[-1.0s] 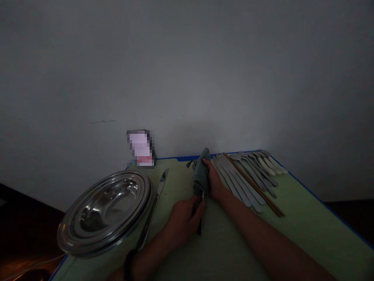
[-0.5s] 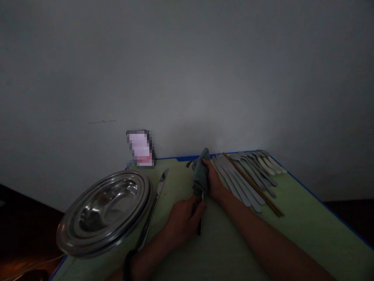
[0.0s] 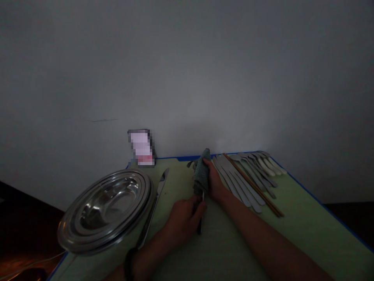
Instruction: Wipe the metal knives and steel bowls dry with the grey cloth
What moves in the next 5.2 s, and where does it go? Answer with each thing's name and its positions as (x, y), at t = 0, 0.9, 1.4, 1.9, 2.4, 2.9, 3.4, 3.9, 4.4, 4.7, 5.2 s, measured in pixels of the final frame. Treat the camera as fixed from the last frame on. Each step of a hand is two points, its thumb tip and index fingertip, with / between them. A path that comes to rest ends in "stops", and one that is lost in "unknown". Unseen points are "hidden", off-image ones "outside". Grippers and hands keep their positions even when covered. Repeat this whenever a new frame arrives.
grey cloth: (201, 173) (200, 173) (201, 173) (201, 173) (199, 171) (199, 172) (199, 172) (204, 169) (203, 173) (212, 173) (200, 178)
left hand: (205, 202)/(203, 211) (203, 202)/(204, 210) (201, 200)/(201, 210) (205, 204)/(200, 217) (204, 202)/(201, 221) (205, 203)/(198, 224) (201, 198)/(199, 215) (206, 205)/(203, 216) (202, 197)/(202, 206) (204, 206)/(202, 210) (198, 196)/(199, 208)

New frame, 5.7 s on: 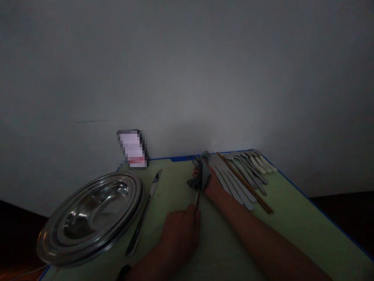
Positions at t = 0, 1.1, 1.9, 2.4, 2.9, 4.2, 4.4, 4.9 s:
grey cloth: hidden (194, 180) (195, 179) (200, 177) (199, 175) (186, 178) (194, 171) (188, 173)
metal table knife: (198, 197) (192, 201) (196, 201) (198, 199) (198, 198) (185, 197) (194, 193) (191, 181)
left hand: (197, 211)/(196, 217) (196, 209)/(195, 213) (200, 216)/(198, 218) (196, 215)/(197, 218) (197, 213)/(198, 213) (191, 199)/(195, 197) (198, 205)/(201, 208) (187, 194)/(190, 208)

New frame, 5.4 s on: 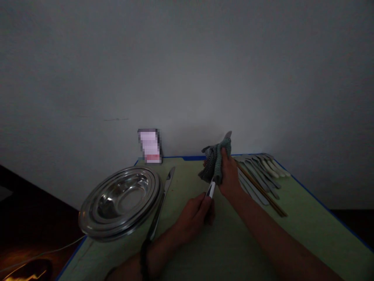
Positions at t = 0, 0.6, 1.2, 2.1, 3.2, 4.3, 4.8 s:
grey cloth: (215, 161) (201, 177) (202, 177) (204, 160) (200, 166) (200, 170) (206, 170)
metal table knife: (216, 175) (205, 176) (206, 183) (206, 180) (203, 184) (198, 175) (207, 187)
left hand: (211, 196)/(212, 212) (205, 190)/(205, 205) (208, 190)/(208, 206) (208, 193)/(208, 211) (208, 193)/(208, 209) (202, 188)/(205, 187) (202, 204)/(206, 188)
right hand: (221, 147)/(210, 154) (204, 168)/(202, 181) (205, 166)/(202, 176) (207, 149)/(203, 157) (199, 156)/(199, 162) (198, 162)/(197, 164) (212, 157)/(208, 161)

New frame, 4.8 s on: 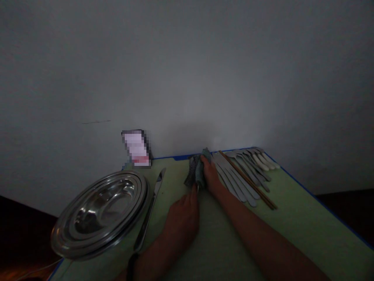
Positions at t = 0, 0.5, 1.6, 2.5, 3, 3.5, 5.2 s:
grey cloth: (197, 170) (196, 170) (196, 174) (190, 170) (190, 157) (193, 160) (191, 164)
metal table knife: (198, 187) (193, 188) (199, 188) (194, 180) (197, 181) (197, 184) (195, 185)
left hand: (193, 206)/(197, 188) (195, 194)/(197, 188) (206, 208)/(198, 217) (200, 198)/(196, 214) (201, 200)/(197, 211) stops
right hand: (202, 156)/(198, 161) (196, 158)/(193, 165) (199, 158)/(193, 171) (193, 155)/(192, 164) (193, 145)/(192, 152) (195, 149)/(193, 158) (194, 151)/(191, 159)

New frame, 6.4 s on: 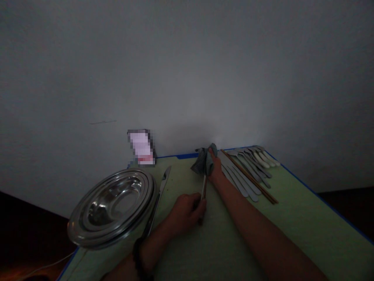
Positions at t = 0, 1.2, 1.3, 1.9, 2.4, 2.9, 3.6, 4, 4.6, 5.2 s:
grey cloth: (204, 161) (195, 173) (201, 173) (201, 173) (201, 173) (201, 173) (201, 173) (197, 178) (210, 165) (208, 155)
metal table knife: (205, 185) (193, 160) (192, 164) (211, 162) (239, 171) (236, 173) (240, 175) stops
metal table knife: (158, 200) (158, 200) (158, 200) (158, 200) (158, 200) (158, 200) (158, 200) (158, 200) (170, 191) (184, 186)
left hand: (206, 201)/(202, 214) (193, 181)/(195, 190) (195, 182)/(195, 193) (204, 194)/(206, 192) (204, 197)/(200, 180) (204, 197)/(199, 181) (203, 197)/(195, 177) (194, 197)/(182, 181) (171, 194)/(174, 194) (183, 186)/(183, 180)
right hand: (210, 148)/(203, 154) (193, 167)/(192, 161) (198, 161)/(195, 150) (206, 153)/(207, 155) (231, 163)/(232, 164) (228, 159)/(229, 159) (208, 167)/(209, 162) (201, 176)/(206, 159) (216, 163)/(219, 151) (219, 162)/(223, 155)

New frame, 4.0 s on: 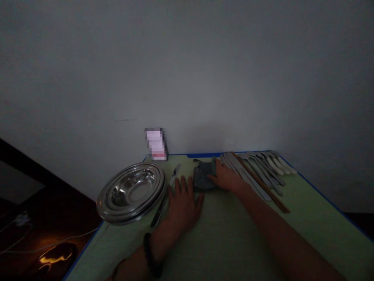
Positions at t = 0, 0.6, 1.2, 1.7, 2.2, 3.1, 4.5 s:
grey cloth: (205, 176) (218, 164) (217, 155) (212, 153) (210, 156) (205, 164) hidden
metal table knife: (167, 193) (179, 185) (192, 182) (196, 180) (194, 179) (202, 188) (215, 176)
left hand: (201, 194)/(191, 178) (180, 188)/(182, 189) (192, 182)/(192, 177) (197, 179)/(201, 183) (196, 173)/(196, 166) (208, 184)/(200, 181) (215, 199)/(213, 203)
right hand: (209, 175)/(216, 159) (225, 164)/(230, 153) (228, 163)/(233, 156) (223, 163)/(223, 161) unknown

